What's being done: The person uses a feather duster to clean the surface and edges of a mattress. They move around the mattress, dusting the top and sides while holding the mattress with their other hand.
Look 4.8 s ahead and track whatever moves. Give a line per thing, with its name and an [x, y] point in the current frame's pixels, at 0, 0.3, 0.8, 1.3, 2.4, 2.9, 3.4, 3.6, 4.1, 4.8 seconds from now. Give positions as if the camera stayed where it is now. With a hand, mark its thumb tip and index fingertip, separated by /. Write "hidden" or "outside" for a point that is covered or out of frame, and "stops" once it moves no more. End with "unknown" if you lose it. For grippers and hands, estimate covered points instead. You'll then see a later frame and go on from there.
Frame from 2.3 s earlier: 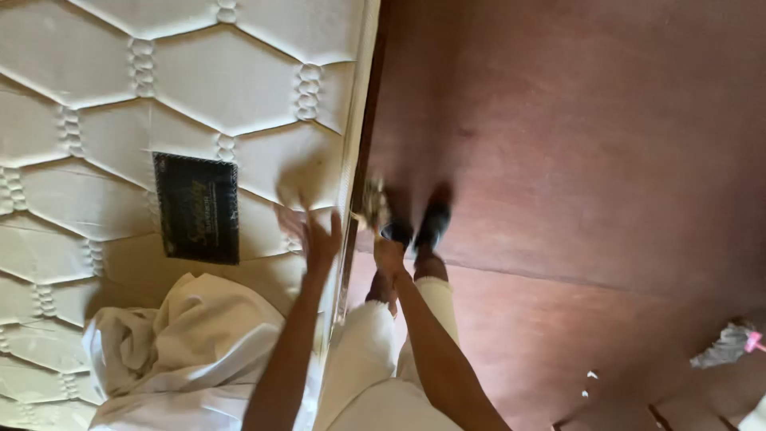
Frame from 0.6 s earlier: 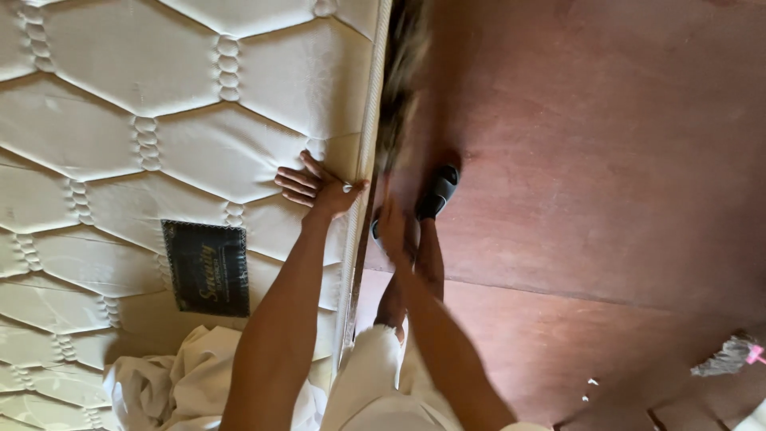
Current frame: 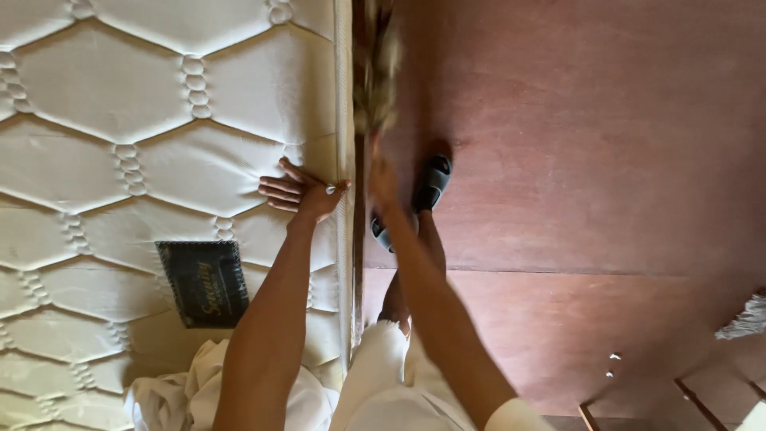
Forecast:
feather duster: [378, 74] [371, 70] [376, 173] [375, 92] outside outside outside outside outside [388, 49]
left hand: [351, 182]/[334, 191] [350, 181]/[297, 173] [352, 180]/[306, 181] [350, 186]/[335, 200] [350, 181]/[329, 198] [320, 86]/[261, 95] outside outside outside outside
right hand: [377, 157]/[370, 163] [373, 146]/[369, 146] [375, 220]/[372, 228] [379, 142]/[376, 150] [404, 95]/[398, 107] [398, 77]/[402, 49] [395, 29]/[396, 22] [407, 12]/[393, 13] outside [397, 118]/[401, 112]

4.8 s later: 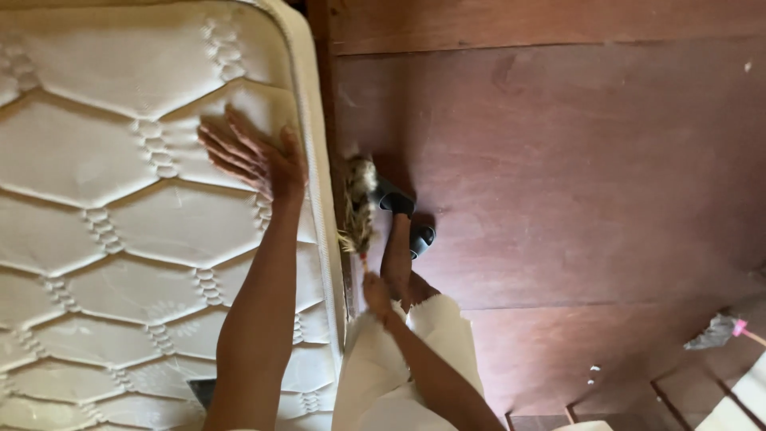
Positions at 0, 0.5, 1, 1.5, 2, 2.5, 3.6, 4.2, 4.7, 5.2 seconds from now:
feather duster: [358, 210] [359, 146] [352, 55] [358, 55] [359, 34] [364, 32] outside [362, 13] [362, 74] outside
left hand: [289, 123]/[223, 113] [296, 121]/[231, 110] [295, 122]/[230, 108] [296, 121]/[231, 104] [294, 111]/[231, 97] [300, 110]/[234, 96] [296, 115]/[230, 100] [295, 112]/[230, 98] [291, 113]/[228, 99] [288, 111]/[224, 96]
right hand: [368, 271]/[371, 267] [359, 212]/[356, 221] [374, 157]/[368, 166] [369, 122]/[364, 135] [375, 89]/[372, 103] [379, 77]/[384, 89] [390, 54]/[385, 47] [389, 46]/[390, 47] [390, 123]/[390, 132] [378, 73]/[383, 69]

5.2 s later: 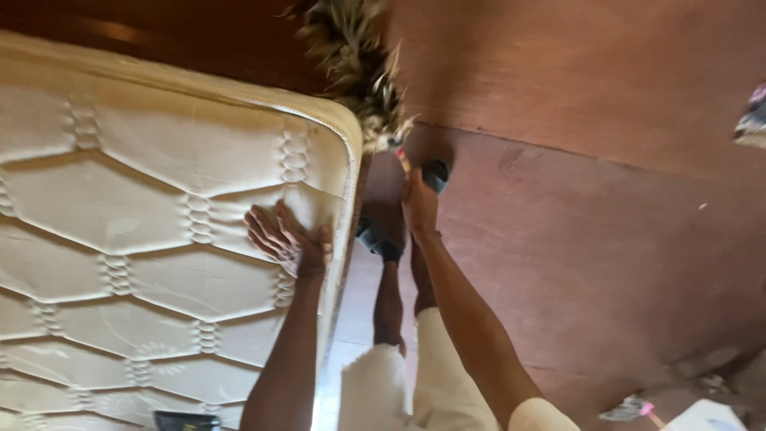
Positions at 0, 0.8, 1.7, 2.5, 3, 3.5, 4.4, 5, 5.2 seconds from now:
feather duster: [361, 78] [490, 82] [388, 55] [349, 51] [363, 76] [358, 55] [425, 96] [310, 56] [308, 56]
left hand: [335, 229]/[280, 203] [330, 229]/[277, 203] [287, 143]/[245, 155] [245, 92]/[211, 96] [239, 96]/[217, 107] [242, 101]/[214, 108] [231, 93]/[203, 103] [236, 99]/[198, 106] [239, 102]/[200, 105]
right hand: [412, 180]/[416, 176] [492, 170]/[492, 169] [448, 57]/[465, 62] [399, 15]/[398, 24] [379, 20]/[385, 19] [386, 4]/[390, 12] [498, 95]/[492, 109] [398, 82]/[403, 95] [396, 88]/[405, 101]

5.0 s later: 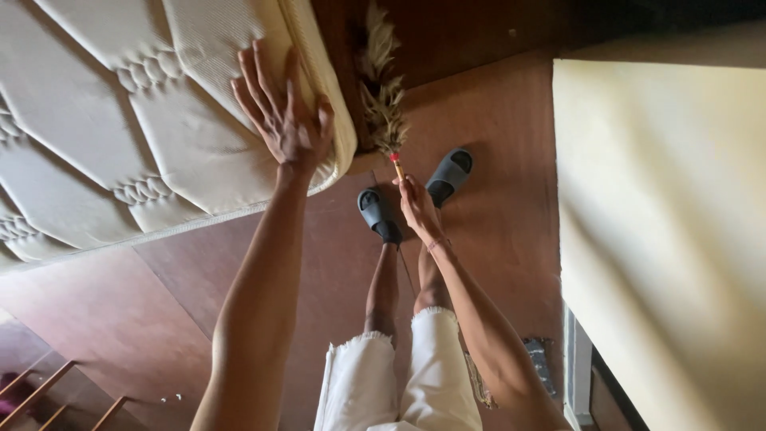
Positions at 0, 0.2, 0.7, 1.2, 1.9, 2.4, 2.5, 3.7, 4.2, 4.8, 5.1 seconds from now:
feather duster: [383, 93] [383, 94] [357, 74] [368, 83] outside [356, 76] [372, 131] [372, 76] [377, 55] [352, 7] outside
right hand: [402, 182]/[394, 186] [398, 184]/[392, 194] [389, 183]/[385, 195] [389, 186]/[389, 195] [375, 122]/[372, 117] [383, 208]/[384, 195] [391, 236]/[398, 229] [389, 167]/[389, 150] [405, 172]/[400, 149] [379, 100]/[377, 82] [376, 78]/[371, 57]

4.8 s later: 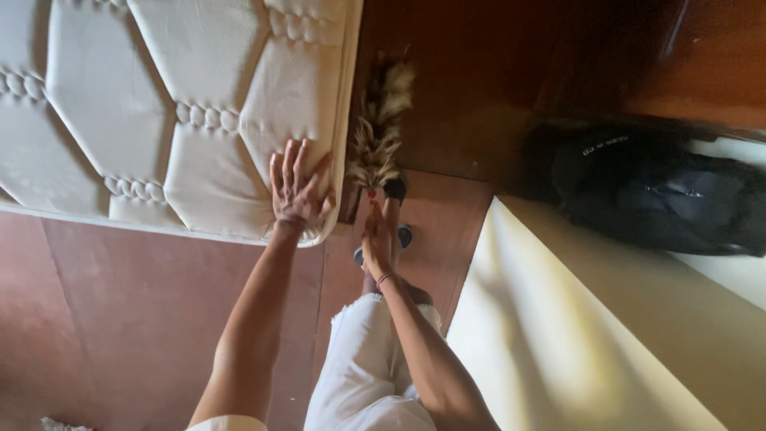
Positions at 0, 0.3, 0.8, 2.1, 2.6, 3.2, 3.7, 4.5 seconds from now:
feather duster: [379, 134] [384, 88] [384, 45] [387, 24] outside [393, 56] outside outside
left hand: [332, 185]/[331, 150] [330, 184]/[331, 149] [332, 187]/[333, 151] outside outside outside outside outside
right hand: [371, 205]/[374, 187] [374, 183]/[377, 166] [377, 153]/[382, 140] [387, 123]/[395, 95] outside [398, 92]/[395, 105] [388, 36]/[385, 55] [395, 71]/[390, 84]

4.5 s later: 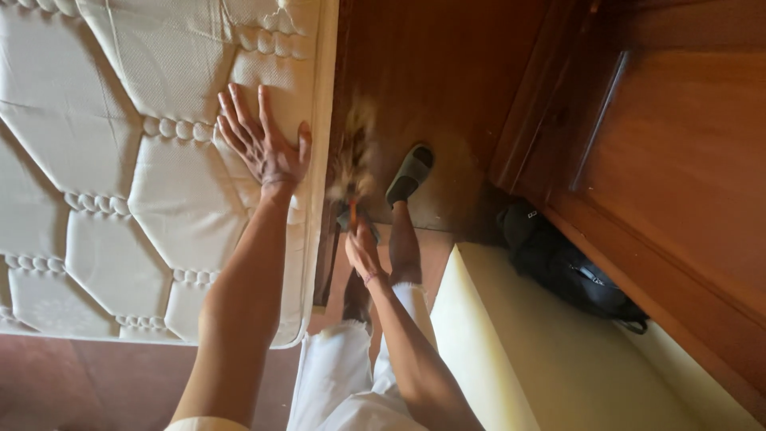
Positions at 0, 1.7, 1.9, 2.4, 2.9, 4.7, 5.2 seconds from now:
feather duster: [354, 156] outside outside [379, 81] outside outside outside
left hand: [306, 125]/[260, 85] [311, 123]/[268, 89] [313, 123]/[269, 89] [313, 127]/[270, 89] [292, 51]/[232, 33] outside outside
right hand: [350, 224]/[348, 224] [382, 122]/[381, 108] [414, 8]/[408, 13] [413, 168]/[407, 172] [427, 7]/[420, 9] [392, 50]/[386, 52] outside

